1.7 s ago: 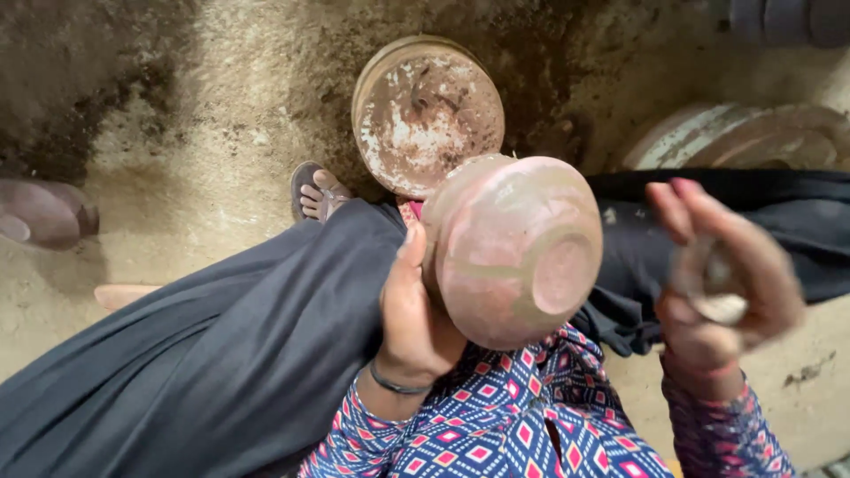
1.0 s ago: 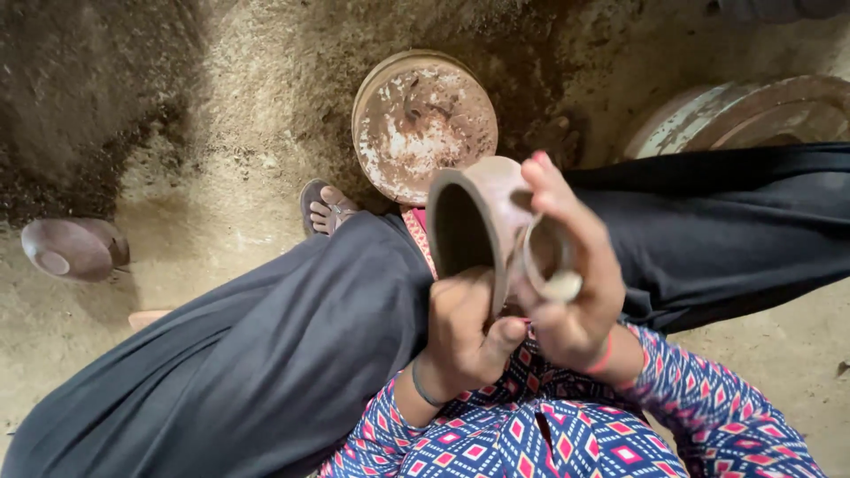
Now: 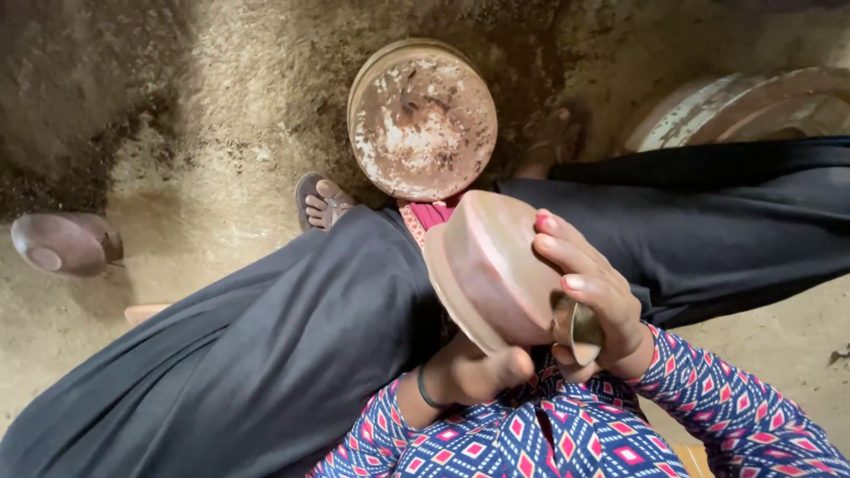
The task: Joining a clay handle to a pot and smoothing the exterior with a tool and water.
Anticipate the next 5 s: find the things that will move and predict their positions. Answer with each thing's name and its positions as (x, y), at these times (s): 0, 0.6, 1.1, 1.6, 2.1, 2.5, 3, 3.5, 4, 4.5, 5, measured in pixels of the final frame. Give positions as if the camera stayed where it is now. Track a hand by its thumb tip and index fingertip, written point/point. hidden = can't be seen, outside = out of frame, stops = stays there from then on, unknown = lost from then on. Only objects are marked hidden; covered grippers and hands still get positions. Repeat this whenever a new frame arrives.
small round clay pot: (494, 270) (488, 268) (498, 278) (526, 283) (501, 282) (501, 265) (535, 284) (468, 243) (497, 264) (519, 269) (503, 252)
ring-shaped scraping tool: (579, 331) (582, 326) (569, 274) (556, 214) (540, 212) (571, 342) (496, 202) (528, 287) (568, 285) (524, 190) (636, 253)
left hand: (519, 363)/(560, 291) (445, 319)/(498, 226) (539, 386)/(557, 320) (543, 386)/(565, 300) (449, 279)/(511, 224) (433, 273)/(502, 217) (550, 359)/(569, 316) (450, 301)/(497, 226) (541, 360)/(558, 311) (552, 363)/(558, 323) (381, 235)/(470, 187)
right hand: (561, 348)/(570, 274) (556, 330)/(572, 257) (563, 308)/(553, 220) (559, 242)/(525, 189) (535, 241)/(512, 174) (550, 359)/(558, 284) (518, 196)/(488, 197) (521, 283)/(521, 215) (548, 294)/(545, 223) (529, 206)/(503, 185) (618, 266)/(637, 203)

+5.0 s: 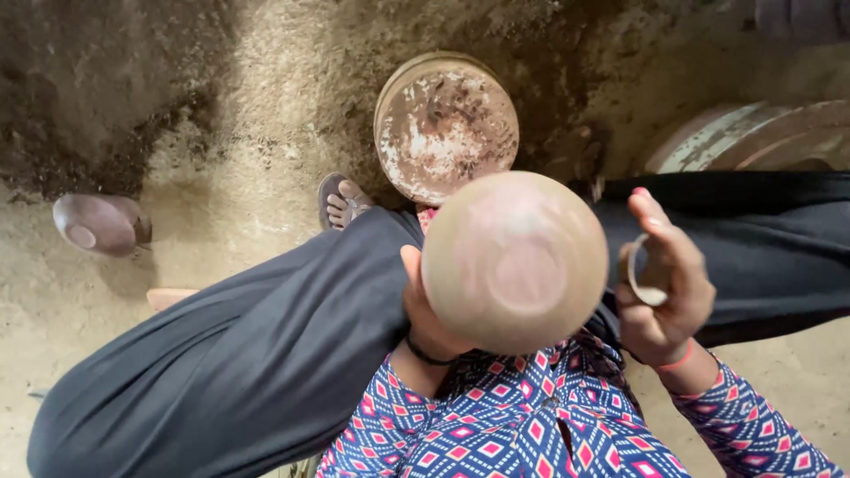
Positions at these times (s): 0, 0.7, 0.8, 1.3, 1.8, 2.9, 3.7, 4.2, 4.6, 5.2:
small round clay pot: (514, 262) (520, 277) (516, 271) (554, 297) (498, 269) (506, 270) (513, 257) (535, 261) (519, 281) (528, 273)
ring-shaped scraping tool: (644, 271) (566, 406) (568, 385) (584, 219) (540, 235) (607, 314) (575, 325) (625, 201) (552, 189) (566, 191)
left hand: (399, 238)/(486, 198) (412, 278)/(517, 232) (424, 285)/(509, 249) (557, 386)/(595, 330) (483, 310)/(518, 267) (413, 266)/(483, 232) (485, 335)/(561, 287) (535, 330)/(526, 321) (504, 316)/(511, 328) (481, 267)/(498, 303)
right hand: (626, 283)/(648, 223) (549, 398)/(566, 354) (546, 387)/(573, 336) (601, 224)/(564, 194) (541, 257)/(534, 180) (585, 331)/(595, 248) (540, 303)/(531, 266) (621, 209)/(583, 169) (576, 185)/(542, 178) (583, 188)/(554, 177)

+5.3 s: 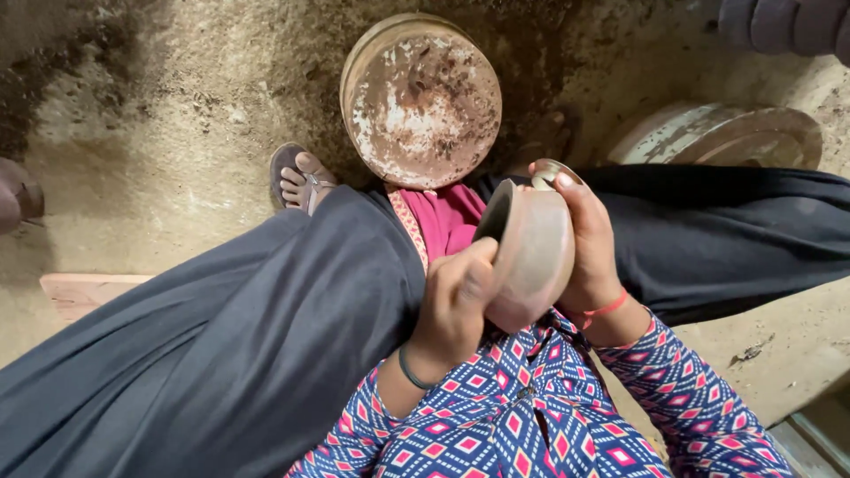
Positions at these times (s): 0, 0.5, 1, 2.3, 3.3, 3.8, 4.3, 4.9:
small round clay pot: (525, 255) (538, 252) (496, 240) (545, 267) (514, 251) (515, 254) (546, 270) (509, 239)
ring-shaped scraping tool: (550, 175) (580, 161) (532, 295) (633, 209) (528, 301) (599, 283) (579, 175) (507, 332)
left hand: (489, 252)/(492, 283) (489, 283)/(488, 304) (476, 228)/(506, 246) (557, 334)/(522, 326) (465, 228)/(534, 234) (467, 232)/(533, 238) (569, 345)/(535, 322) (462, 286)/(529, 239)
right hand: (568, 180)/(538, 171) (593, 169)/(560, 147) (516, 311)/(527, 245) (643, 233)/(615, 170) (513, 318)/(521, 251) (570, 296)/(585, 234) (610, 187)/(567, 166) (501, 329)/(516, 264)

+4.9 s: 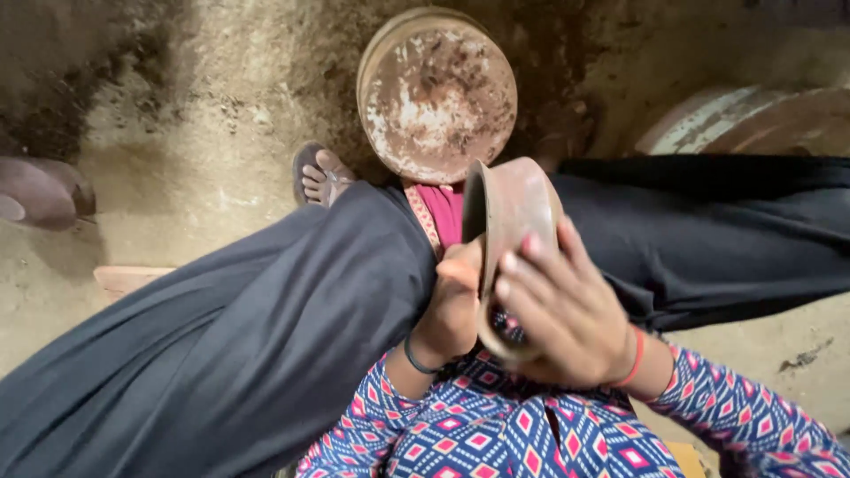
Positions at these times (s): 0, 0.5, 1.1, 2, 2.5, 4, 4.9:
small round clay pot: (513, 232) (550, 251) (525, 243) (523, 249) (524, 250) (553, 255) (511, 233)
ring-shaped scraping tool: (511, 325) (586, 172) (557, 313) (545, 295) (544, 294) (627, 186) (576, 150)
left hand: (461, 279)/(538, 232) (557, 329)/(510, 315) (492, 273)/(494, 310) (499, 265)/(543, 291) (500, 269)/(515, 313) (546, 331)/(515, 320) (515, 301)/(474, 298)
right hand: (507, 323)/(520, 257) (584, 183)/(554, 156) (550, 334)/(569, 236) (517, 320)/(533, 242) (513, 316)/(532, 241) (638, 195)/(599, 147) (615, 125)/(542, 143)

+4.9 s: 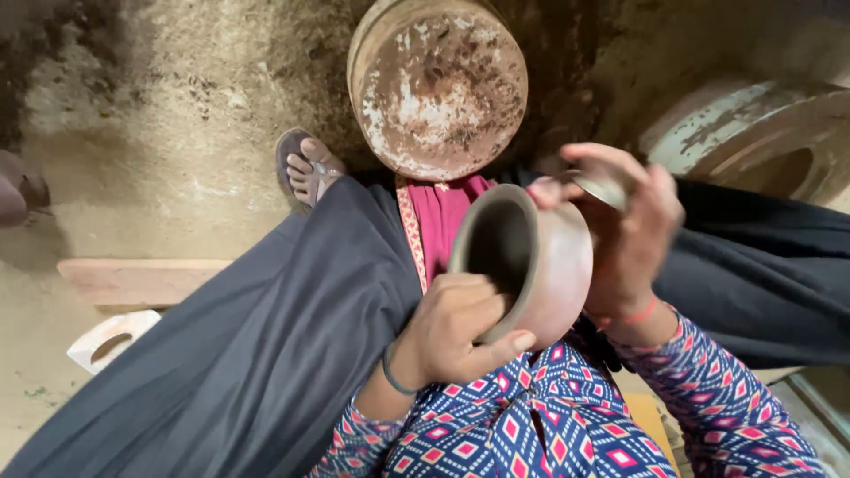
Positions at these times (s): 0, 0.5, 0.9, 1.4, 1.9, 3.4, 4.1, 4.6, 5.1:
small round clay pot: (522, 266) (420, 211) (327, 216) (439, 130) (443, 119) (450, 122) (442, 123) stops
ring-shaped scraping tool: (595, 183) (498, 144) (519, 116) (543, 83) (490, 88) (468, 76) (523, 111) (498, 103) (487, 84)
left hand: (526, 340)/(483, 331) (430, 242)/(444, 226) (321, 251)/(300, 208) (490, 157)/(484, 154) (491, 154)/(487, 137) (495, 157)/(493, 133) (493, 149)/(487, 142) (491, 154)/(485, 124) (494, 155)/(489, 130)
right hand: (640, 166)/(557, 168) (477, 170)/(503, 108) (390, 135)/(373, 101) (597, 70)/(548, 34) (520, 82)/(476, 42) (480, 67)/(441, 50) (552, 110)/(514, 74) (523, 102)/(487, 53) (387, 132)/(369, 133)

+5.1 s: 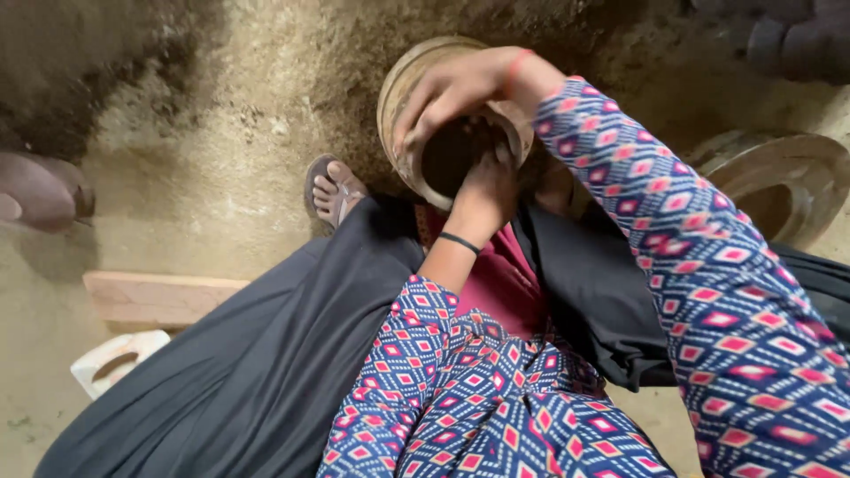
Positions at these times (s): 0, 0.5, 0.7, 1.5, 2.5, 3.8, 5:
small round clay pot: (458, 153) (456, 146) (458, 150) (457, 165) (455, 126) (450, 129) (474, 122)
ring-shaped scraping tool: (506, 106) (497, 86) (519, 131) hidden (521, 112) (536, 144) (575, 136)
left hand: (506, 182)/(502, 160) (500, 167)/(483, 135) (510, 170)/(496, 146) (499, 195)/(500, 188) (498, 129)/(473, 91) (418, 143)/(387, 136) (502, 136)/(504, 102)
right hand: (420, 143)/(402, 147) (513, 74)/(466, 72) (539, 123)/(502, 99) (408, 207)/(402, 208) (523, 115)/(524, 79) (515, 151)/(531, 115) (605, 139)/(578, 111)

